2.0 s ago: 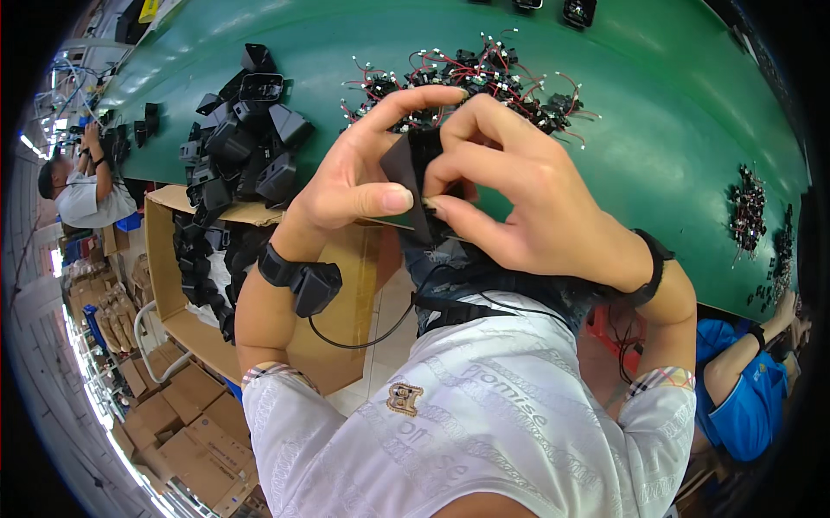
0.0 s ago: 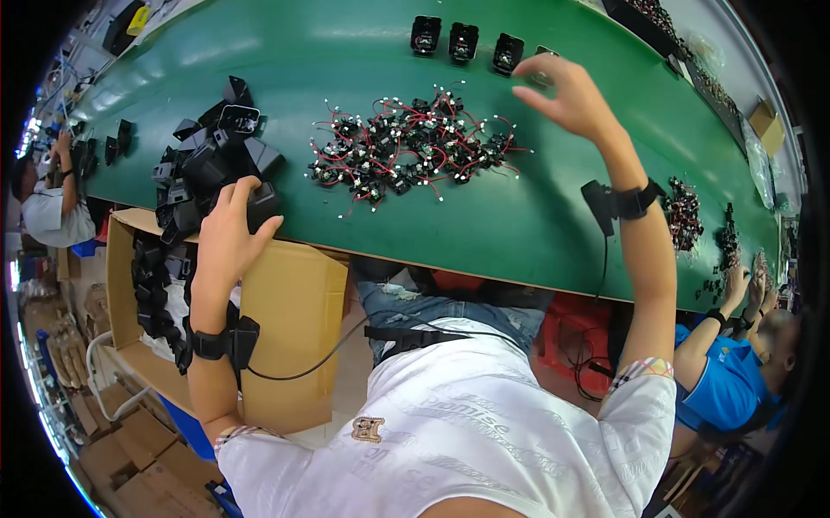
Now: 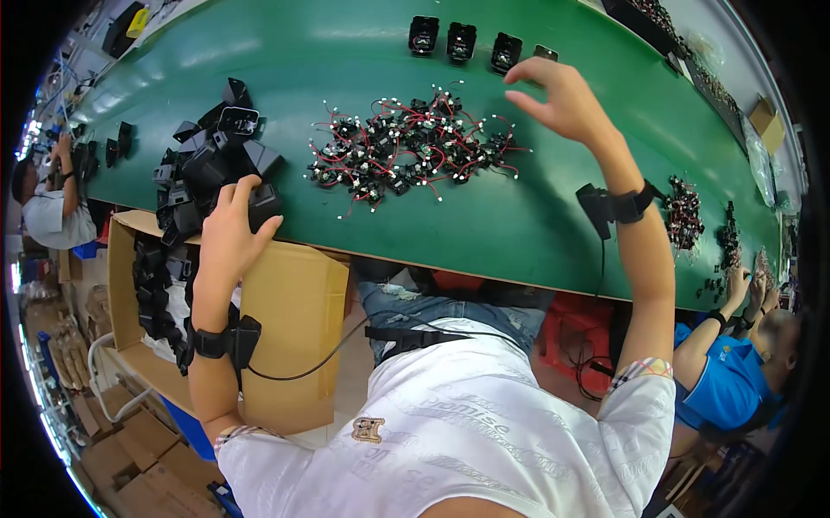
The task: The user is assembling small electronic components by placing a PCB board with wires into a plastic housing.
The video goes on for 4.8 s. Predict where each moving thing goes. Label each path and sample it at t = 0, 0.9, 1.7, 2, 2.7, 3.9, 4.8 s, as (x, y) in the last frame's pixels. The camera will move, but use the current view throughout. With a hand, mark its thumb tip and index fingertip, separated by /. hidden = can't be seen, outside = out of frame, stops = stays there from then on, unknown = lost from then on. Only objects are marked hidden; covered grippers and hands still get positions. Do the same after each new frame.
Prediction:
black plastic housing: (262, 205) (286, 145) (397, 164) (396, 167) (389, 182) (418, 176) (417, 174)
small circuit board with wires: hidden (474, 88) (485, 104) (503, 97) (453, 145) (429, 153) (420, 174)
left hand: (271, 224)/(256, 181) (297, 167)/(297, 127) (402, 185)/(421, 138) (406, 188)/(422, 141) (382, 151)/(413, 153) (411, 201)/(412, 145) (426, 215)/(402, 158)
right hand: (514, 94)/(515, 79) (489, 90)/(492, 84) (490, 105)/(493, 103) (491, 108)/(483, 102) (463, 148)/(445, 135) (441, 160)/(443, 138) (425, 186)/(439, 174)

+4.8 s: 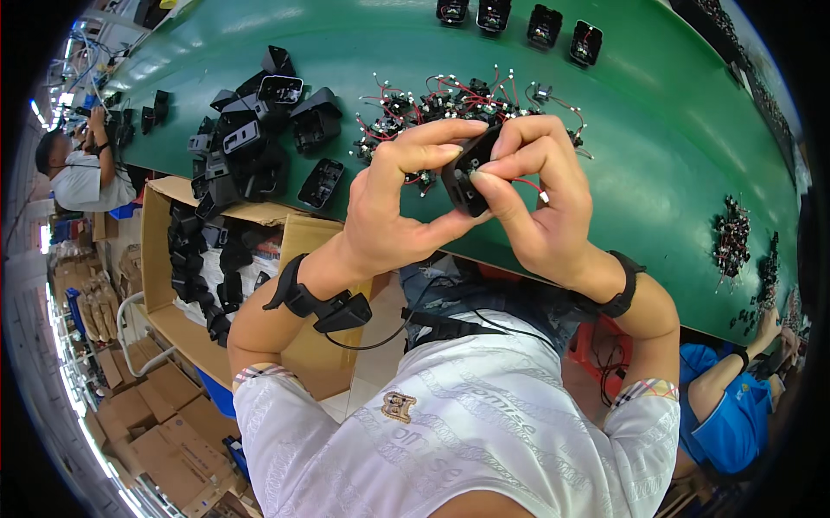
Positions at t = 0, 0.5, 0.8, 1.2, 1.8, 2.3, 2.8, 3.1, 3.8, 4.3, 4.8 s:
black plastic housing: (471, 172) (454, 169) (464, 177) (466, 203) (580, 45) (607, 56) (594, 46) stops
black plastic housing: (320, 183) (320, 183) (320, 183) (320, 183) (320, 183) (320, 183) (324, 185) (315, 180) (410, 149) (457, 175) (463, 186)
small circuit board with wires: (538, 93) (538, 93) (538, 93) (538, 93) (538, 93) (538, 93) (538, 93) (561, 74) (515, 147) (486, 172) (484, 177)
left hand: (475, 211)/(454, 151) (472, 197)/(463, 132) (468, 203)/(478, 144) (470, 220)/(483, 160) outside (421, 508)/(472, 504) (331, 205)/(315, 154) (333, 188)/(331, 151) (415, 111)/(450, 91) (437, 194)/(479, 143) (440, 202)/(492, 162)
right hand: (477, 182)/(494, 171) (484, 171)/(476, 176) (484, 178)/(471, 176) (500, 192)/(442, 181) (579, 73)/(586, 47) (599, 75)/(613, 64) (559, 97)/(542, 82) (557, 82)/(551, 68) (525, 143)/(524, 133) (506, 177)/(507, 163) (508, 177)/(509, 164)

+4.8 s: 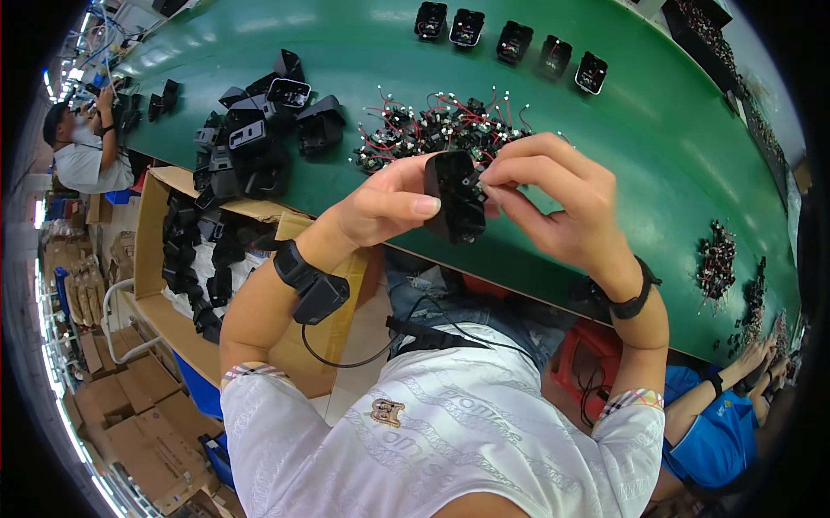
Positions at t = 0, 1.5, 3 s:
black plastic housing: (455, 197) (460, 237) (615, 77)
small circuit board with wires: (475, 186) (451, 219) hidden
left hand: (433, 209)/(484, 177) (443, 252)/(497, 213) (319, 95)/(309, 84)
right hand: (498, 191)/(499, 178) (468, 227)/(475, 212) (617, 80)/(626, 69)

